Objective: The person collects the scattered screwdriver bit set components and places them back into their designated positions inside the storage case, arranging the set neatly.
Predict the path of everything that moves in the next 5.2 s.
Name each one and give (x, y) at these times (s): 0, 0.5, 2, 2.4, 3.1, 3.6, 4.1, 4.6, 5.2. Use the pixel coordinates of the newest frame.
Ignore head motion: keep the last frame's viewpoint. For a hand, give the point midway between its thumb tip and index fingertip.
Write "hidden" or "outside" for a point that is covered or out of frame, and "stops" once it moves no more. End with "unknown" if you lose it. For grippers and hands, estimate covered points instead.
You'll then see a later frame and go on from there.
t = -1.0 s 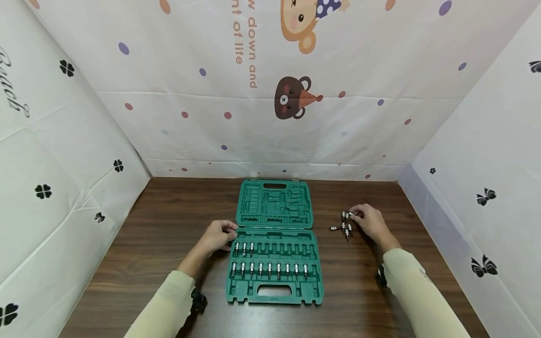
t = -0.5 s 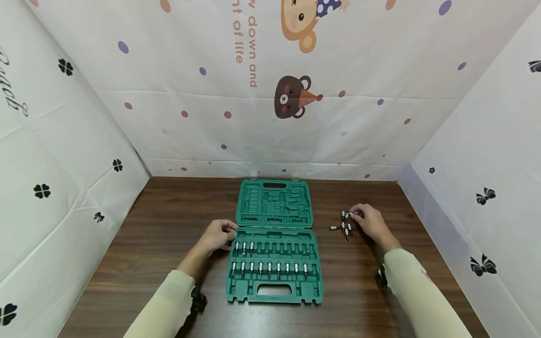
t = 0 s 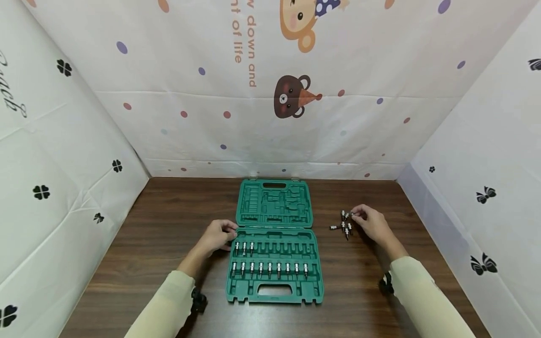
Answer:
silver bit socket: (353, 215) (342, 216) (287, 233) (273, 237) (260, 242) (258, 245) stops
right hand: (356, 216) (344, 216) (288, 233) (271, 240) (260, 245) stops

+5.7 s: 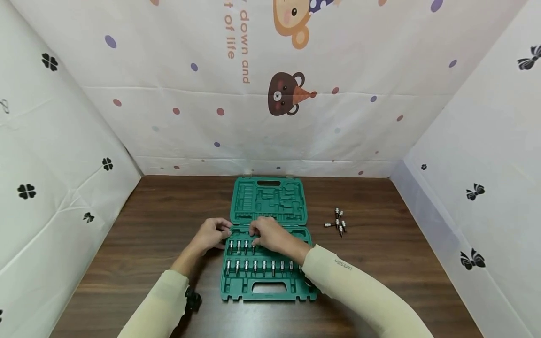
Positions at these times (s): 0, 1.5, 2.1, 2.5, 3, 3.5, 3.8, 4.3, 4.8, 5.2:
right hand: (251, 244) (313, 224) (340, 221) (346, 223) (346, 225) (348, 226) (348, 226) (348, 225) (348, 224) (337, 221)

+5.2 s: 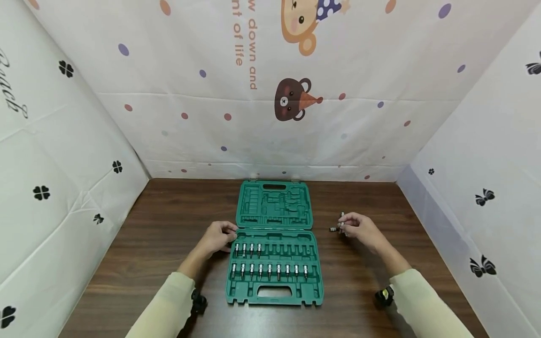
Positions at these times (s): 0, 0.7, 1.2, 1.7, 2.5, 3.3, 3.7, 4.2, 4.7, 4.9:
silver bit socket: (342, 223) (316, 227) (300, 232) (278, 235) (267, 246) stops
right hand: (343, 225) (317, 228) (300, 230) (279, 236) (268, 248) (265, 247) (265, 247) (265, 246) (279, 243) (288, 239)

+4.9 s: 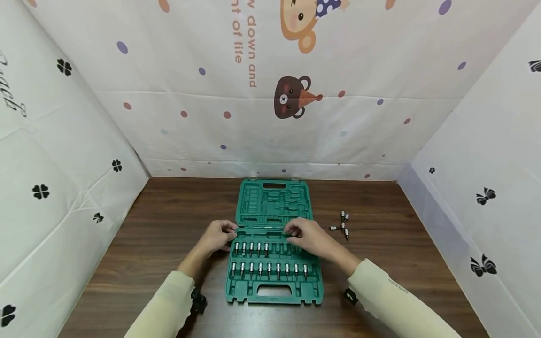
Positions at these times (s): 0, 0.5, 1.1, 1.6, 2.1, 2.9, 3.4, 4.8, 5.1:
silver bit socket: (347, 232) hidden hidden (346, 232) (347, 232) (348, 230) (339, 228) (287, 233) (281, 237)
right hand: (288, 238) (312, 229) (347, 225) (348, 233) (349, 235) (351, 234) (338, 231) (287, 237) (281, 241)

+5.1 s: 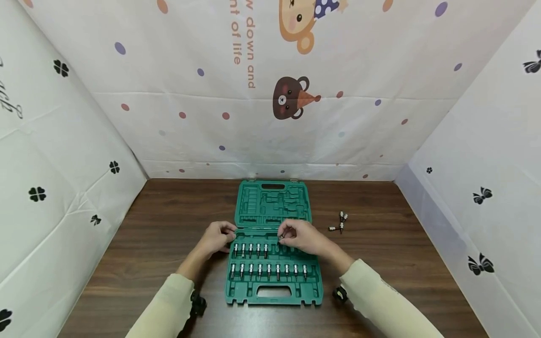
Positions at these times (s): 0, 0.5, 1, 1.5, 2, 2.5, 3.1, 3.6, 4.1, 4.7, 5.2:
silver bit socket: (281, 238) (274, 244) stops
right hand: (281, 242) (274, 249) (273, 250) (272, 250) (272, 249) (272, 248) (272, 247) (272, 247) (274, 243) (298, 233) (328, 224)

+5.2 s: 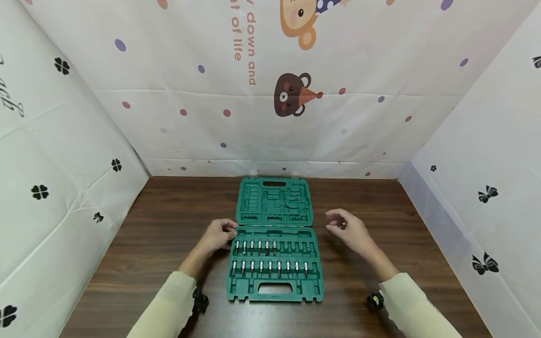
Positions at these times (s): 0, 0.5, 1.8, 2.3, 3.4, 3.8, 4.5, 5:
silver bit socket: (347, 214) (347, 214) (349, 214) (350, 214) (347, 216) (333, 219) (309, 227) (290, 238)
right hand: (330, 222) (350, 217) (352, 217) (353, 218) (348, 216) (334, 220) (310, 228) (290, 240)

